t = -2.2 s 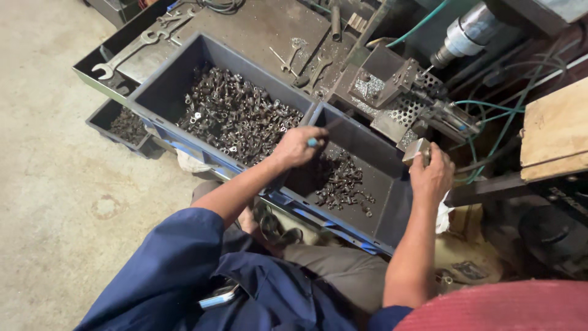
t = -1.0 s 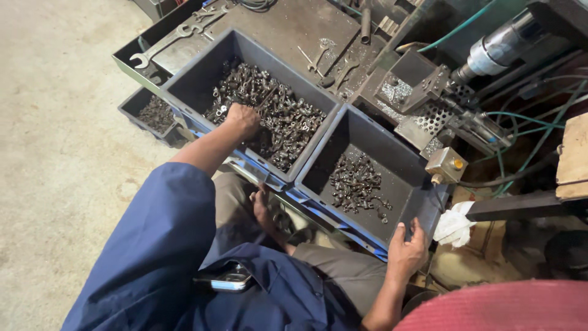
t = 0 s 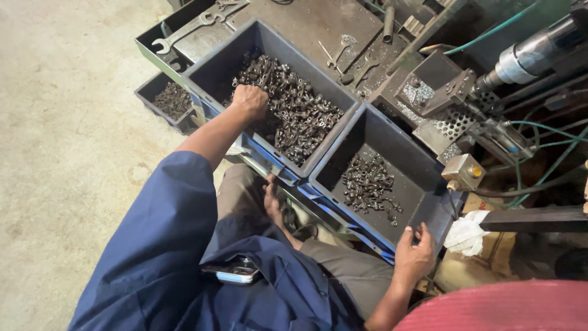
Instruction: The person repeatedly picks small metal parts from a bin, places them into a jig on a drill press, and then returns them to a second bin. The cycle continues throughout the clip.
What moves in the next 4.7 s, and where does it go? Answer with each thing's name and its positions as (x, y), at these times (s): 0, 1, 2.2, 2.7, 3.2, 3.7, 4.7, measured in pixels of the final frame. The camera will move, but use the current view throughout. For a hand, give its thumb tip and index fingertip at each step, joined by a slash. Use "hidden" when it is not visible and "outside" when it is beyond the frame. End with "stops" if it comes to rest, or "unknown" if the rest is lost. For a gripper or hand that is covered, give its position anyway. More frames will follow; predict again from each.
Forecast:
thin metal file with blue handle: (264, 96) (354, 163) (444, 102) (455, 100) (352, 167) (355, 168) (350, 134)
small metal rocker parts: hidden (401, 204) (429, 227) (429, 229) (436, 171) (458, 117) hidden
left hand: (262, 104)/(258, 105) (351, 191)/(353, 182) (436, 109)/(434, 101) (440, 109)/(446, 106) (343, 169)/(353, 162) (345, 173)/(353, 164) (348, 143)/(355, 132)
right hand: (409, 230)/(422, 224) (404, 205)/(409, 198) (419, 229)/(435, 227) (422, 230)/(433, 229) (440, 179)/(444, 174) (474, 110)/(477, 109) (461, 177)/(480, 167)

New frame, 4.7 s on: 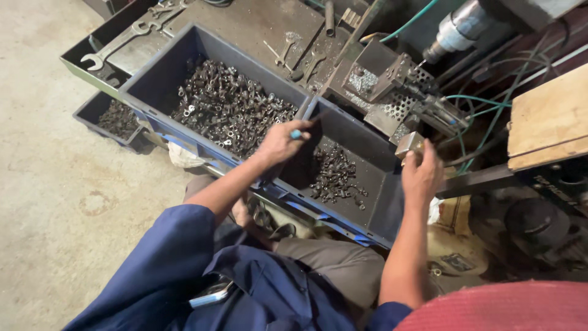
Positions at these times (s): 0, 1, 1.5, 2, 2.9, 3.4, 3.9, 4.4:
thin metal file with blue handle: (305, 129) (211, 99) (216, 104) (215, 102) (322, 152) (328, 163) (327, 150) (400, 89)
small metal rocker parts: hidden hidden hidden hidden (322, 190) (323, 200) (397, 207) (391, 213)
left hand: (305, 138)/(310, 126) (215, 114)/(210, 117) (214, 113)/(210, 117) (213, 112)/(208, 117) (324, 181)/(324, 179) (321, 189)/(329, 187) (318, 161)/(332, 143) (388, 82)/(385, 82)
right hand: (412, 154)/(427, 142) (306, 199)/(313, 182) (298, 201)/(305, 181) (263, 210)/(270, 180) (328, 187)/(320, 179) (328, 204)/(324, 193) (391, 208)/(400, 204) (385, 213)/(395, 206)

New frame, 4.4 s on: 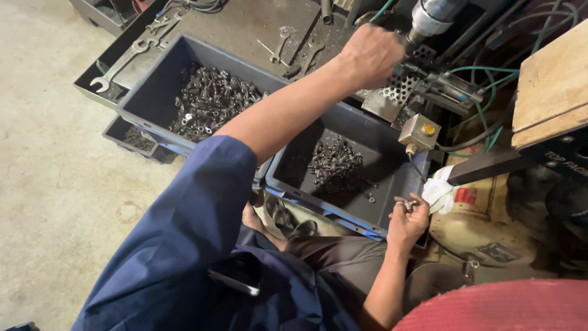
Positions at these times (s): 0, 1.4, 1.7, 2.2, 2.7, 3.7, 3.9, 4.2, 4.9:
thin metal file with blue handle: (397, 67) (319, 151) (320, 149) (319, 148) (322, 138) (218, 94) (221, 105) (224, 106) (225, 107)
small metal rocker parts: (407, 203) (399, 119) (406, 83) (404, 72) hidden hidden hidden hidden hidden
left hand: (383, 62)/(380, 62) (310, 159)/(320, 147) (310, 158)/(319, 146) (311, 156)/(320, 145) (313, 150)/(323, 137) (219, 112)/(216, 116) (220, 120)/(217, 123) (220, 125)/(218, 125) (221, 119)/(219, 122)
right hand: (401, 204)/(411, 195) (406, 114)/(410, 113) (417, 74)/(420, 73) (410, 66)/(416, 59) (430, 133)/(443, 119) (386, 202)/(402, 193) (385, 203)/(400, 193) stops

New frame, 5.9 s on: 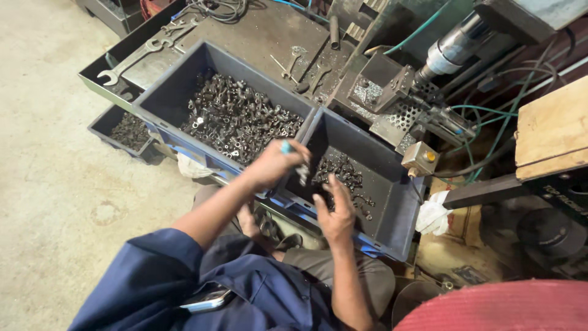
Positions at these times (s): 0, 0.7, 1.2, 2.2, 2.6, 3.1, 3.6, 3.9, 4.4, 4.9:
thin metal file with blue handle: (288, 143) (321, 183) (394, 98) (321, 164) (324, 168) (325, 168) (330, 156) (288, 127) (245, 130) (245, 126)
small metal rocker parts: (302, 173) (404, 216) (398, 215) (397, 175) (404, 114) (403, 105) hidden hidden hidden hidden
left hand: (302, 159)/(307, 157) (314, 192)/(324, 177) (389, 100)/(385, 94) (315, 169)/(324, 161) (314, 174)/(324, 164) (314, 175)/(324, 165) (319, 167)/(331, 155) (285, 136)/(290, 125) (241, 143)/(239, 144) (241, 141)/(238, 145)
right hand: (319, 196)/(332, 177) (406, 215)/(406, 211) (389, 218)/(403, 214) (400, 184)/(405, 180) (415, 108)/(416, 108) (409, 102)/(414, 97) (418, 159)/(430, 150) (401, 186)/(428, 173) (380, 216)/(401, 206) (381, 217)/(413, 209)

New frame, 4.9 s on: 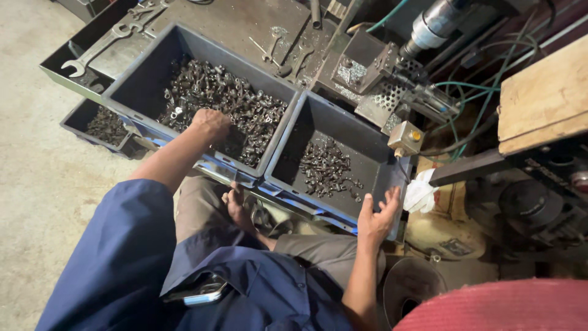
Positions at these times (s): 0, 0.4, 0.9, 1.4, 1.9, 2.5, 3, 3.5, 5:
thin metal file with blue handle: (227, 113) (222, 103) (313, 150) (309, 158) (309, 153) (316, 144) (387, 70) (403, 54) (305, 159)
small metal rocker parts: hidden hidden (321, 181) (318, 187) (319, 185) (394, 193) (388, 191) (385, 192) (391, 88)
left hand: (224, 130)/(221, 134) (227, 133)/(222, 127) (314, 184)/(312, 167) (311, 191)/(309, 178) (313, 182)/(309, 175) (312, 156)/(318, 138) (373, 67)/(374, 64) (382, 73)/(382, 72) (298, 166)/(307, 154)
right hand: (369, 198)/(400, 189) (355, 198)/(387, 187) (321, 191)/(331, 171) (314, 193)/(320, 180) (313, 189)/(318, 177) (393, 196)/(399, 193) (388, 199)/(392, 197) (386, 200)/(390, 197) (401, 81)/(401, 84)

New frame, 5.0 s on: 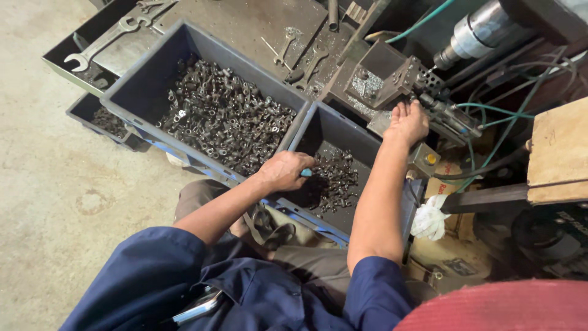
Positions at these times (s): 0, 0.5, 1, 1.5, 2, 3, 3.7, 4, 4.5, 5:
thin metal file with blue handle: (311, 170) (314, 169) (315, 165) (265, 111) (237, 97) (220, 97) (248, 96) (313, 177) (324, 170) (338, 147)
small metal rocker parts: hidden hidden hidden hidden hidden hidden (265, 132) (335, 190) (365, 199) (405, 223)
left hand: (304, 177)/(314, 165) (305, 177)/(315, 165) (311, 172)/(317, 162) (266, 124)/(268, 108) (229, 119)/(226, 121) (220, 116)/(217, 118) (267, 126)/(264, 123) (332, 177)/(330, 178) (337, 198)/(331, 196) (337, 151)/(349, 134)
right hand: (420, 94)/(419, 96) (415, 123)/(422, 115) (417, 153)/(439, 139) (346, 199)/(381, 185) (350, 203)/(381, 192) (351, 204)/(368, 193) (336, 196)/(348, 183) (331, 190)/(341, 178) (360, 203)/(372, 189) (397, 219)/(411, 217)

